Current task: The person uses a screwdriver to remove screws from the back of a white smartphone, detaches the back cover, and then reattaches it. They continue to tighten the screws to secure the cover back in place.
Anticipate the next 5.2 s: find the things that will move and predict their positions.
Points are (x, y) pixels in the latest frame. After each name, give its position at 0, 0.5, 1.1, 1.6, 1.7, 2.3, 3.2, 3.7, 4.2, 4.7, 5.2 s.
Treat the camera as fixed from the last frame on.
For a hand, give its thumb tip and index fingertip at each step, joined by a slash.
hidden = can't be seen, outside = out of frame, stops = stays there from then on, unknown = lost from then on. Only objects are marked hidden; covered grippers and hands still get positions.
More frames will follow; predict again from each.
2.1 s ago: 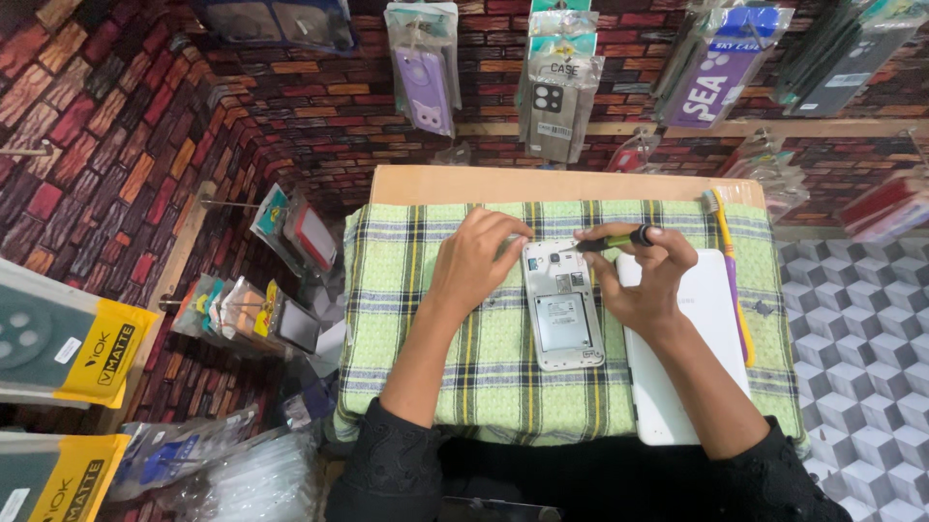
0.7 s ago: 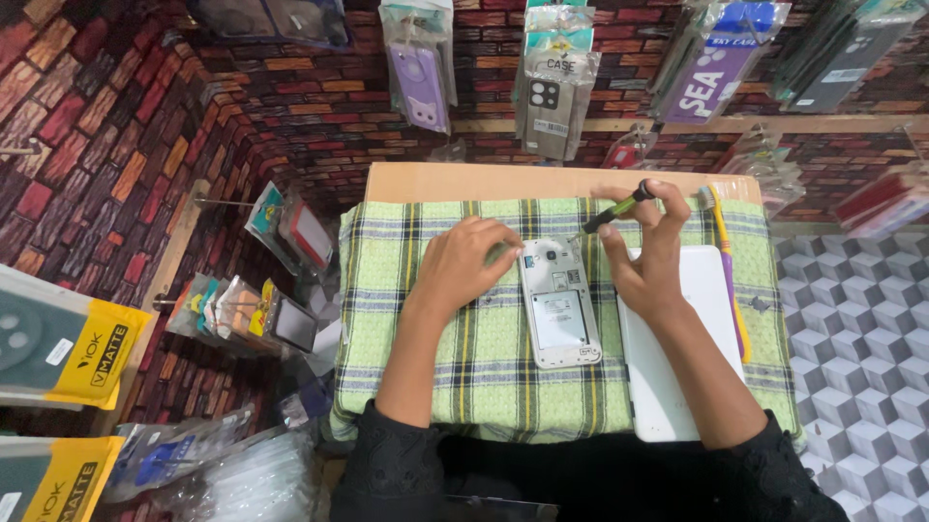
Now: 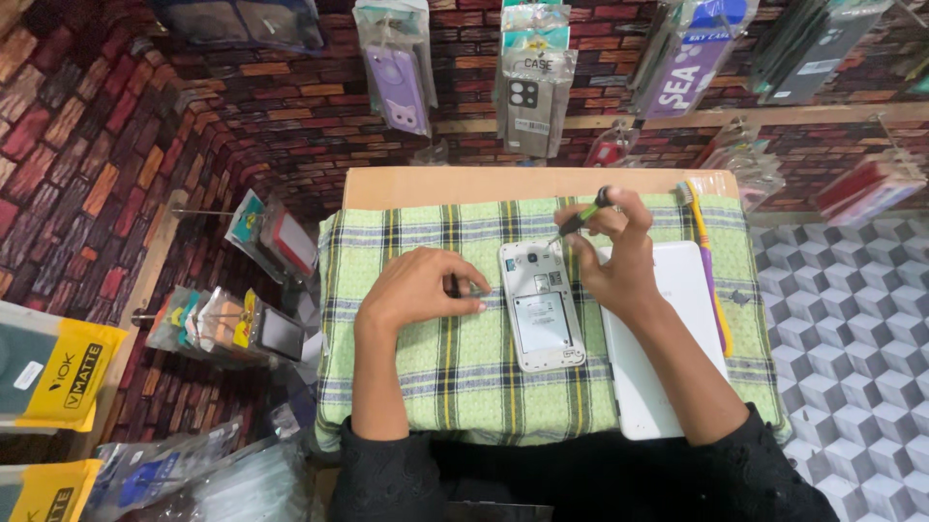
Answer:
black and green screwdriver: (581, 218) (585, 215) (589, 245) (583, 246) (583, 246) (570, 273) (542, 339) (542, 332) (546, 335) (539, 330) (535, 336)
left hand: (481, 314)/(482, 292) (477, 314)/(479, 303) (520, 267)/(515, 260) (520, 271)/(518, 262) (521, 271)/(517, 263) (500, 240)/(495, 240) (493, 230)/(487, 230) (479, 298)/(482, 281) (476, 308)/(479, 299) (487, 250)/(484, 243) (492, 257)/(499, 252)
right hand: (569, 234)/(612, 193) (561, 233)/(611, 194) (557, 257)/(622, 225) (553, 258)/(611, 229) (553, 259)/(610, 230) (552, 294)/(595, 243) (534, 362)/(534, 315) (553, 359)/(553, 316) (549, 357)/(553, 316) (538, 358)/(546, 309) (545, 355)/(540, 322)

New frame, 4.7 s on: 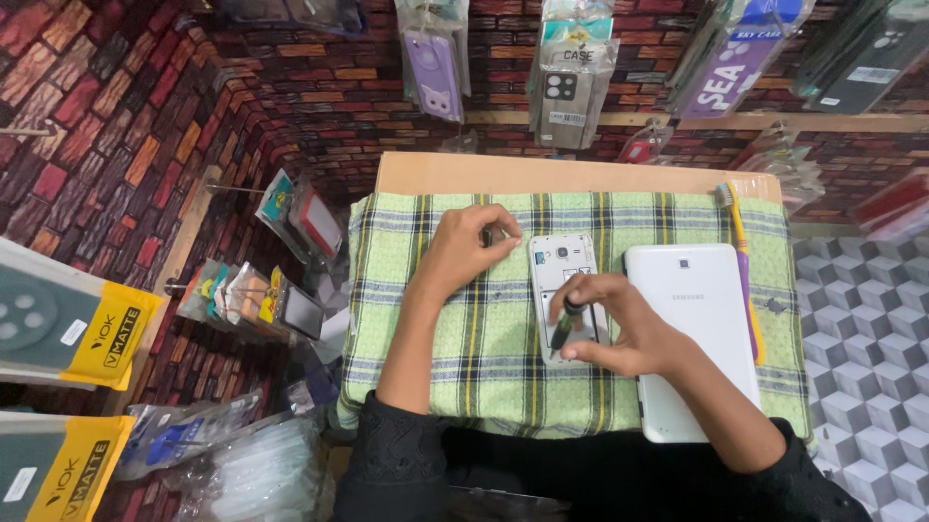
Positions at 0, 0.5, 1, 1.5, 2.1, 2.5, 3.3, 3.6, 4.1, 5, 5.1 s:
black and green screwdriver: (565, 325) (560, 330) (552, 328) (554, 322) (560, 318) (558, 315) (551, 317) (559, 315) (636, 295) stops
left hand: (515, 242)/(512, 234) (519, 249)/(526, 244) (528, 257)/(532, 252) (527, 258)/(528, 249) (536, 258)/(534, 245) (528, 254)/(535, 244) (529, 260)/(528, 250) (531, 258)/(530, 244) (568, 282)/(577, 262) stops
right hand: (561, 352)/(574, 304) (568, 350)/(567, 316) (561, 357)/(563, 321) (567, 344)/(572, 311) (555, 346)/(573, 297) (553, 341)/(565, 298) (538, 336)/(557, 301) (546, 328)/(579, 296) (606, 290)/(678, 300) stops

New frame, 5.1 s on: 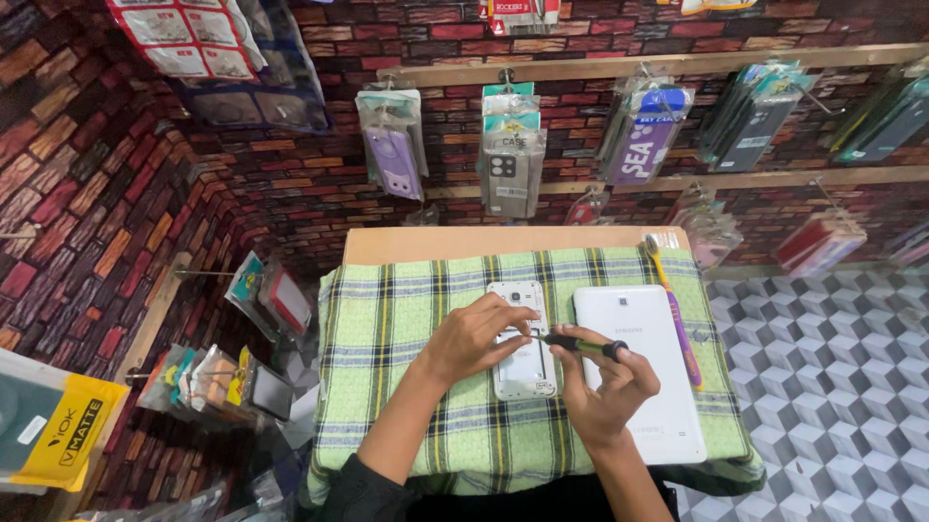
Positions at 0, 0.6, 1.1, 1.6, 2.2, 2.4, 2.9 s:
black and green screwdriver: (582, 345) (582, 346) (585, 349) (588, 347) (561, 372) stops
left hand: (528, 340)/(534, 315) (531, 340)/(538, 315) (533, 341)/(541, 317) (533, 338)/(529, 308) (491, 282)/(492, 279) stops
right hand: (560, 344)/(615, 347) (562, 345)/(613, 349) (563, 345)/(614, 349) (561, 348)/(618, 343) (542, 382)/(575, 356) (541, 380)/(571, 358) (542, 383)/(570, 364)

